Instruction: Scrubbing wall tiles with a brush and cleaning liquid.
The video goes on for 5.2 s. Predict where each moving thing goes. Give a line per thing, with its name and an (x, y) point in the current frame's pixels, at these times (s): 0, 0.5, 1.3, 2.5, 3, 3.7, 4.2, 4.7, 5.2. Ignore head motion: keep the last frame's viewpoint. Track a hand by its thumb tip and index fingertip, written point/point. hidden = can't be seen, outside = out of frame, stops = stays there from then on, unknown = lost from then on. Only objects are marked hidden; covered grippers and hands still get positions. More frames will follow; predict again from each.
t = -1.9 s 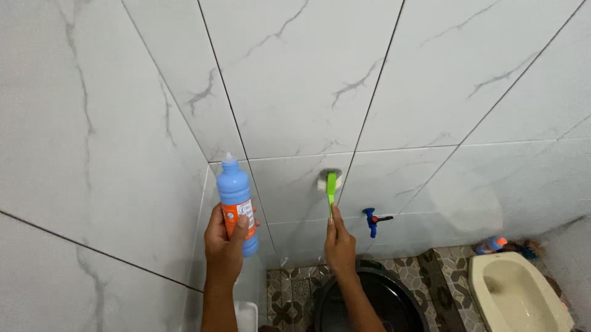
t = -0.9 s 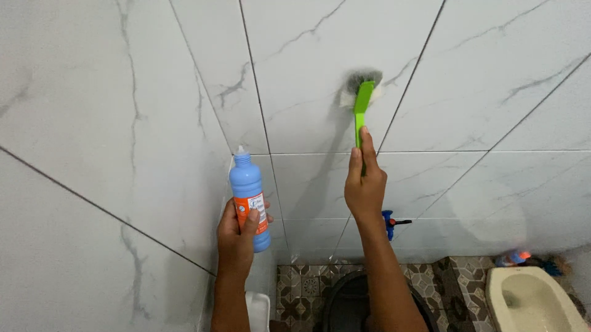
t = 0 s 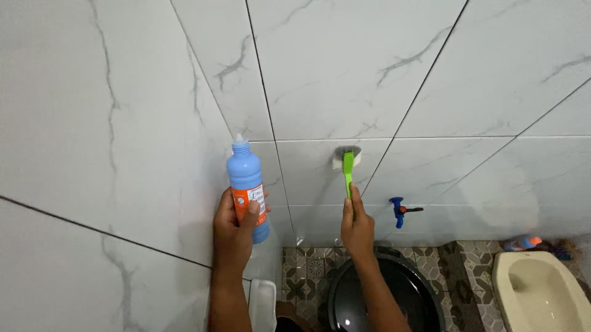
green scrub brush: (348, 172) (361, 153) (341, 176) (327, 173) (329, 155) (316, 167) (307, 155) (289, 132) (275, 100)
left hand: (254, 202)/(250, 187) (262, 203)/(254, 186) (264, 208)/(253, 190) stops
right hand: (348, 201)/(351, 182) (357, 188)/(362, 166) (343, 211)/(345, 183) (325, 204)/(327, 181) (324, 190)/(327, 165) (315, 195)/(317, 172) (306, 185)/(308, 161) (290, 170)/(291, 144) (278, 146)/(276, 115)

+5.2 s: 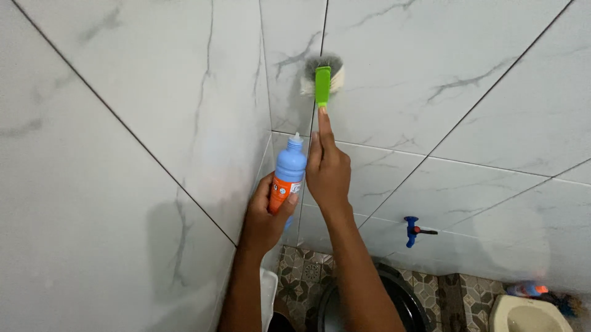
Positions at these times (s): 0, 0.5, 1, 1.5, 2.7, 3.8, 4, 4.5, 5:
green scrub brush: (322, 100) (324, 137) (325, 191) (326, 159) (319, 155) (347, 97) (338, 162) (363, 130) (394, 127)
right hand: (315, 143)/(320, 114) (321, 168)/(325, 146) (323, 218)/(326, 194) (322, 192)/(328, 171) (312, 186)/(319, 165) (340, 145)/(347, 123) (333, 189)/(342, 170) (355, 167)/(365, 145) (381, 167)/(394, 146)

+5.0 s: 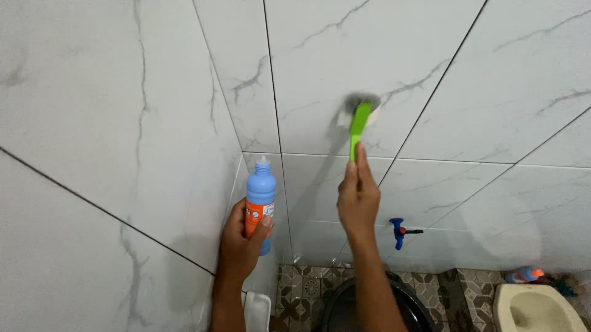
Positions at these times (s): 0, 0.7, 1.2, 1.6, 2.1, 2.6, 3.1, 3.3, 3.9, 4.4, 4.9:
green scrub brush: (356, 132) (385, 128) (398, 151) (377, 193) (381, 183) (410, 147) (402, 138) (383, 168) (380, 173) (396, 136) (390, 151)
right hand: (350, 172)/(360, 149) (375, 167)/(382, 143) (391, 184)/(397, 162) (373, 218)/(379, 198) (376, 209)/(382, 190) (398, 183)/(409, 159) (393, 174)/(401, 149) (377, 200)/(385, 179) (375, 203)/(382, 182) (385, 172)/(394, 147) (381, 180)/(390, 159)

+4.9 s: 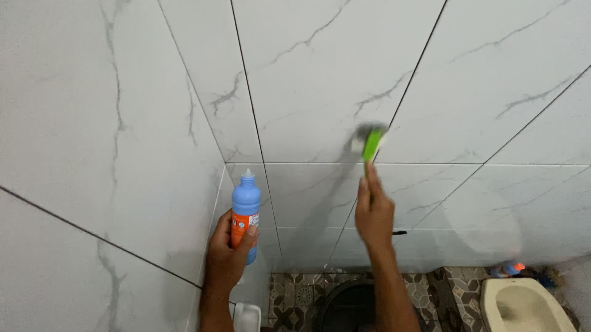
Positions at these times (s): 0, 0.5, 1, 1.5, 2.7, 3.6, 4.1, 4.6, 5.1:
green scrub brush: (369, 156) (364, 179) (354, 201) (360, 188) (374, 157) (362, 163) (347, 201) (357, 172) (370, 116)
right hand: (362, 185)/(369, 163) (358, 203)/(365, 185) (352, 221)/(358, 203) (354, 212)/(361, 195) (368, 187)/(375, 166) (361, 195)/(369, 167) (349, 225)/(353, 206) (356, 201)/(360, 179) (363, 161)/(370, 133)

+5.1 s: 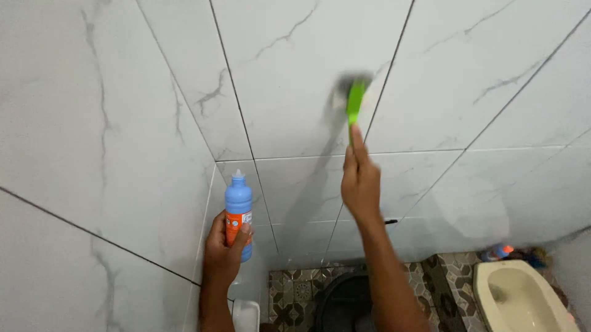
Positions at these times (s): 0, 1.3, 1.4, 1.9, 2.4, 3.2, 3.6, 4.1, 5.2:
green scrub brush: (353, 113) (341, 139) (328, 184) (331, 129) (337, 109) (318, 155) (320, 133) (323, 180) (307, 192)
right hand: (349, 158)/(354, 131) (338, 177)/(342, 154) (328, 211)/(329, 192) (328, 168)/(336, 142) (332, 152)/(342, 125) (315, 189)/(322, 164) (322, 174)/(323, 147) (324, 210)/(328, 186) (312, 217)/(312, 196)

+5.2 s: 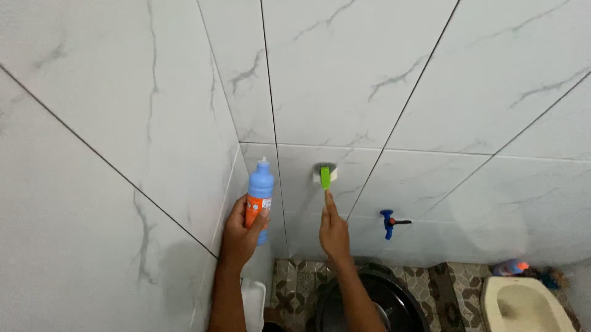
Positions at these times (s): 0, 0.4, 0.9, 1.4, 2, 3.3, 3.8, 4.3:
green scrub brush: (325, 184) (364, 100) (356, 114) (331, 172) (333, 158) (320, 144) (305, 183) (292, 168)
left hand: (266, 212)/(259, 198) (266, 216)/(257, 202) (264, 213)/(256, 198) (267, 214)/(264, 203) (268, 214)/(262, 199) (271, 215)/(262, 198) (271, 215)/(262, 198) (269, 213)/(247, 191)
right hand: (327, 208)/(329, 189) (354, 146)/(363, 116) (348, 154)/(354, 128) (331, 201)/(336, 179) (332, 186)/(336, 164) (316, 177)/(320, 153) (304, 203)/(306, 185) (289, 192)/(292, 173)

